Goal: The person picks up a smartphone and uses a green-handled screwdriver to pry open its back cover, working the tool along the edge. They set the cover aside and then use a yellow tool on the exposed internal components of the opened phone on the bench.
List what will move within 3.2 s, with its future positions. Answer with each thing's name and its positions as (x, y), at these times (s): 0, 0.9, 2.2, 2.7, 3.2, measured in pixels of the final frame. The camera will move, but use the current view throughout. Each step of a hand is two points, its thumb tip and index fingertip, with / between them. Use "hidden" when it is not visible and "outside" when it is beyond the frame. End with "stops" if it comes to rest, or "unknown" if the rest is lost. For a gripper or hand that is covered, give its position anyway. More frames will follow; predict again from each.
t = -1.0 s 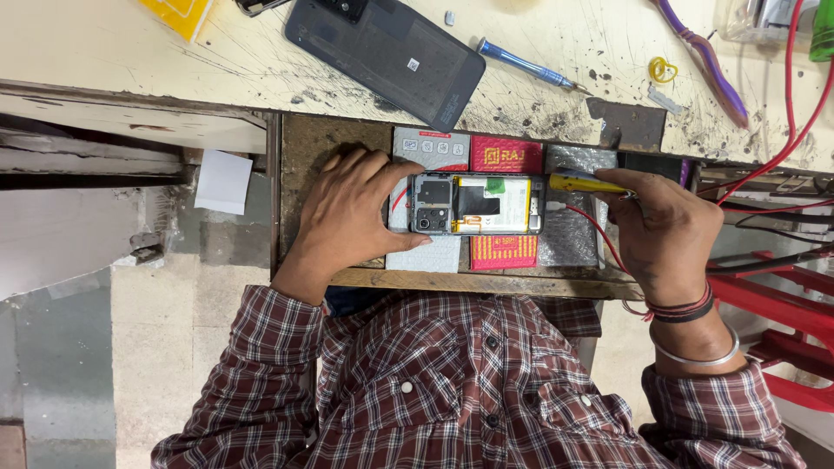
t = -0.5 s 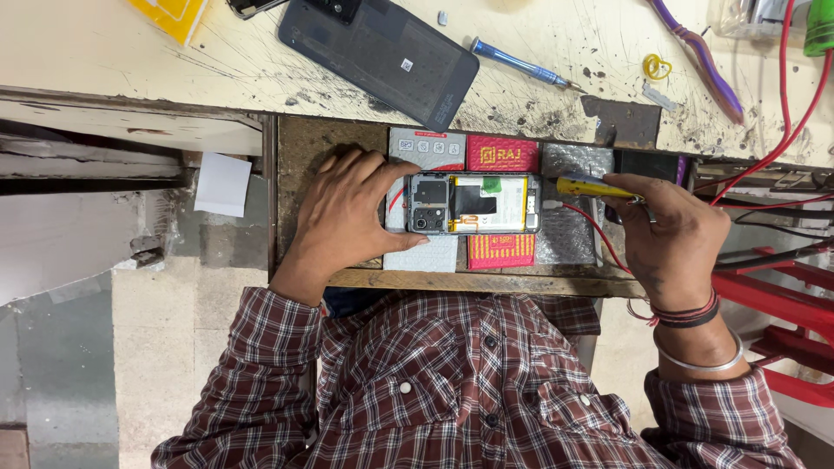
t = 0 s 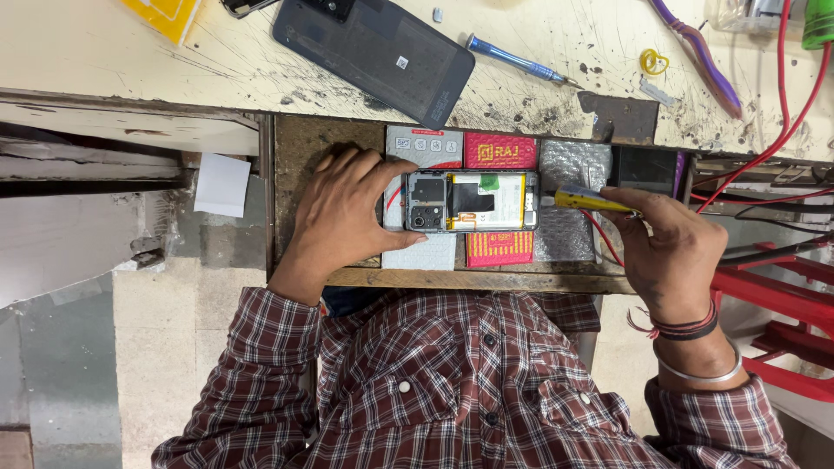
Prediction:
yellow-handled tool: (590, 202) (588, 237) (553, 244) (533, 243) (513, 243)
left hand: (415, 248)/(408, 170) (417, 247)/(408, 169) (411, 254)/(411, 164) (416, 215)/(411, 168) (394, 198)/(412, 167)
right hand: (614, 208)/(613, 192) (614, 246)/(611, 225) (579, 251)/(574, 235) (557, 248)/(553, 236) (547, 250)/(533, 235)

